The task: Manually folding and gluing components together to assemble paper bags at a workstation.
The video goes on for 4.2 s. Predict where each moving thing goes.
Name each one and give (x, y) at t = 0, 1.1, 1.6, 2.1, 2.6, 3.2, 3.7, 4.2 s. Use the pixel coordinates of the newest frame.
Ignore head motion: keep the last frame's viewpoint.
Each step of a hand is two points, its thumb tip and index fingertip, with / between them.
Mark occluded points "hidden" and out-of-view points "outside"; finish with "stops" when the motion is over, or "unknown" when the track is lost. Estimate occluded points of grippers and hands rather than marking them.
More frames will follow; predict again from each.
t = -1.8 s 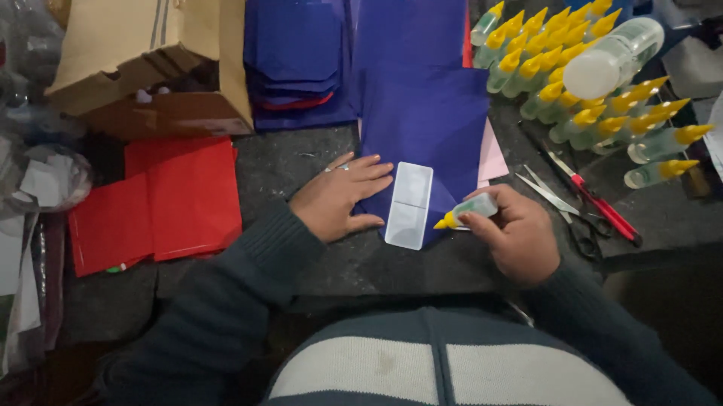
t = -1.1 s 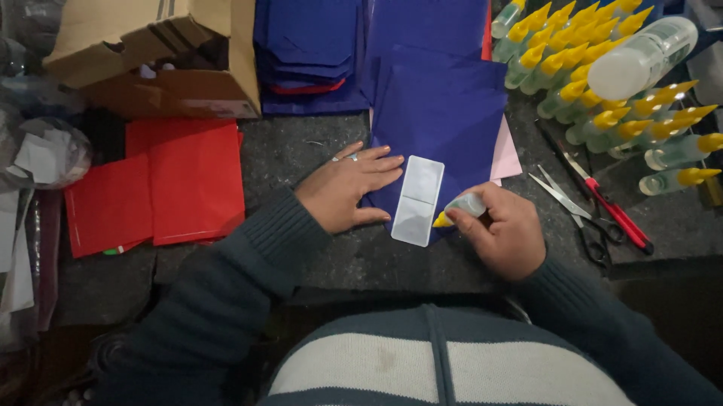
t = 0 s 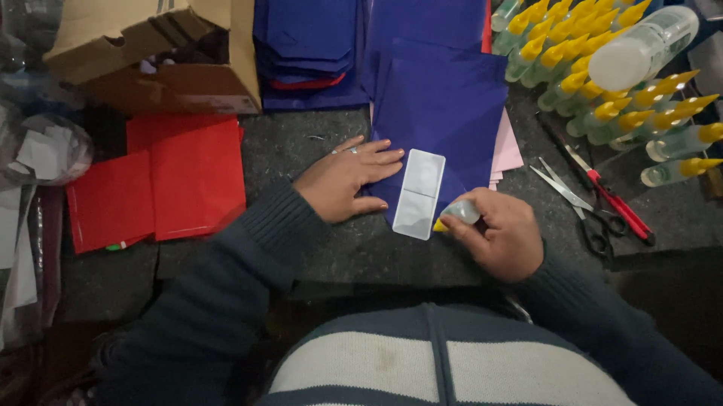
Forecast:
small glue bottle with yellow nozzle: (459, 214) (462, 213) (462, 212) (466, 204) (440, 197) (409, 188) (406, 198) (405, 189)
left hand: (384, 210)/(399, 166) (383, 209)/(403, 157) (383, 205)/(403, 143) (381, 203)/(401, 147) (380, 204)/(401, 145) (378, 205)/(401, 146) (375, 196)/(402, 146) (373, 196)/(402, 144)
right hand: (448, 221)/(455, 214) (451, 220)/(459, 213) (453, 217)/(462, 208) (454, 211)/(464, 203) (429, 202)/(437, 192) (395, 198)/(410, 188) (392, 212)/(404, 201) (392, 201)/(406, 194)

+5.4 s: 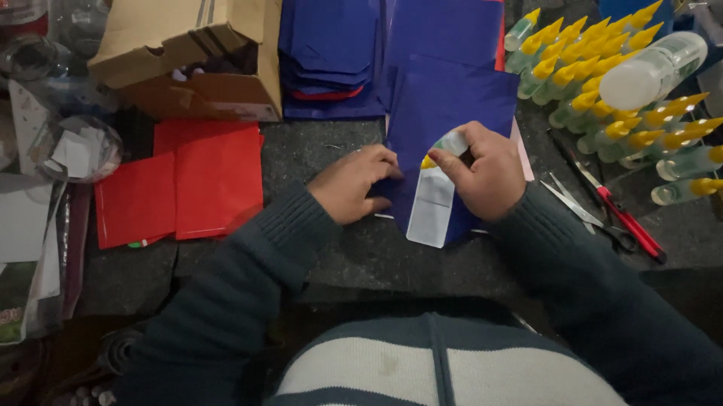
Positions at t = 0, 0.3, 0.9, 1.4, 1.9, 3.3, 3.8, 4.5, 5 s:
small glue bottle with yellow nozzle: (446, 148) (442, 147) (430, 153) (436, 150) (426, 150) (454, 140) (468, 145) (480, 153) (479, 151)
right hand: (434, 154)/(447, 147) (429, 151)/(444, 147) (416, 161)/(431, 152) (423, 156)/(439, 150) (414, 156)/(427, 150) (438, 144)/(456, 144) (454, 148)/(472, 148) (467, 155)/(481, 154) (466, 152)/(484, 151)

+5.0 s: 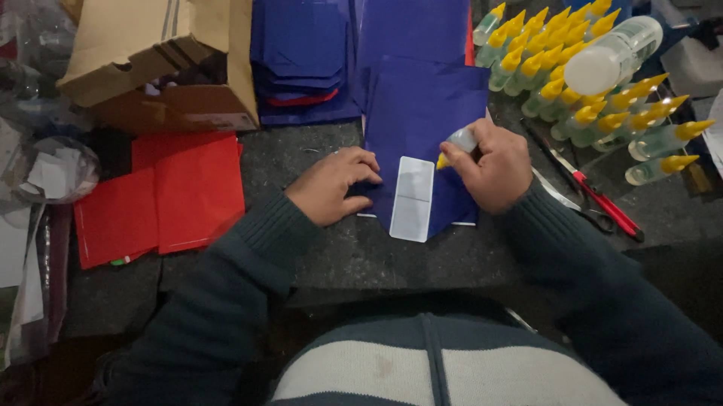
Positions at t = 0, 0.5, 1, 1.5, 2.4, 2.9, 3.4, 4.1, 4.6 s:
small glue bottle with yellow nozzle: (458, 144) (463, 149) (453, 153) (452, 157) (438, 143) (405, 144) (426, 134) (462, 137) (559, 161)
left hand: (368, 205)/(377, 182) (368, 204)/(377, 182) (368, 205)/(377, 184) (367, 206)/(376, 185) (369, 207)/(363, 198) (370, 210)/(365, 200) (373, 210)/(367, 203) (372, 208)/(369, 200) (376, 208)/(383, 189)
right hand: (445, 146)/(463, 145) (448, 153)/(463, 150) (440, 157)/(456, 154) (442, 162)/(455, 160) (428, 147)/(442, 144) (398, 150)/(411, 149) (415, 146)/(432, 141) (444, 142)/(461, 140) (548, 171)/(569, 162)

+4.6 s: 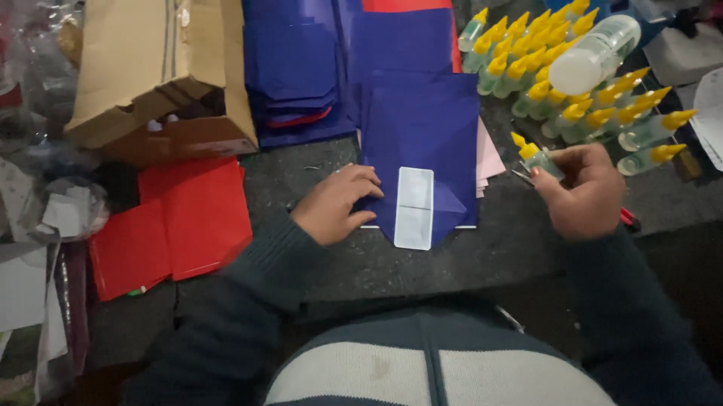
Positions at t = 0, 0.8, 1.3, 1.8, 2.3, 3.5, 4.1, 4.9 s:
left hand: (372, 218)/(377, 199) (379, 227)/(384, 207) (382, 228)/(380, 220) (383, 228)/(382, 225) (381, 232)/(381, 230) (400, 228)/(393, 227) stops
right hand: (539, 168)/(559, 157) (518, 190)/(530, 176) (475, 235)/(459, 222) (462, 241)/(455, 229) (459, 246)/(458, 236) (457, 238)/(468, 240) stops

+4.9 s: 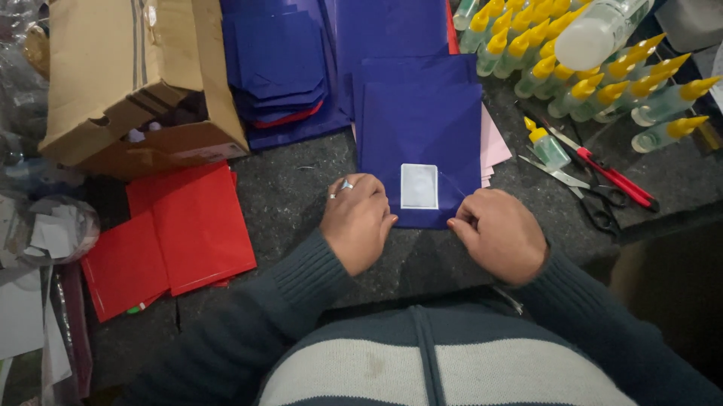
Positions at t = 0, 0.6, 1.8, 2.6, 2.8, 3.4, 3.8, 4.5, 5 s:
left hand: (393, 220)/(383, 218) (393, 219)/(382, 219) (390, 222)/(383, 221) (393, 220)/(382, 217) (393, 221)/(380, 216) (391, 214)/(380, 205) (391, 211)/(379, 206) (383, 215)/(372, 209) (421, 280)/(420, 220)
right hand: (451, 224)/(465, 226) (448, 232)/(462, 223) (452, 220)/(464, 222) (450, 221)/(465, 223) (450, 221)/(463, 221) (456, 225)/(430, 212) (443, 239)/(411, 210) (447, 242)/(424, 210) (447, 246)/(432, 211)

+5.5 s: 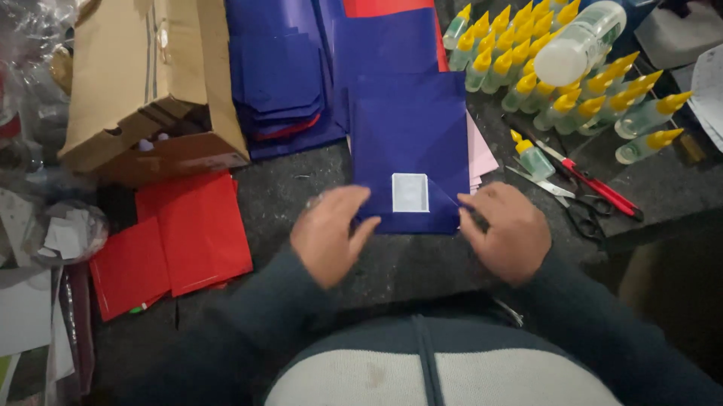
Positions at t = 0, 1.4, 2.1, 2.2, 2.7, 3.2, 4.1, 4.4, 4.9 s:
left hand: (376, 228)/(369, 199) (374, 209)/(379, 204) (371, 213)/(383, 212) (371, 211)/(383, 212) (371, 213)/(385, 210) (370, 212)/(385, 211) (389, 232)/(403, 206) (431, 279)/(422, 209) (426, 293)/(387, 209)
right hand: (462, 215)/(461, 200) (453, 209)/(449, 202) (466, 228)/(448, 213) (467, 230)/(448, 213) (465, 231)/(447, 213) (503, 195)/(485, 169) (406, 274)/(410, 213) (422, 263)/(413, 209) (414, 272)/(445, 202)

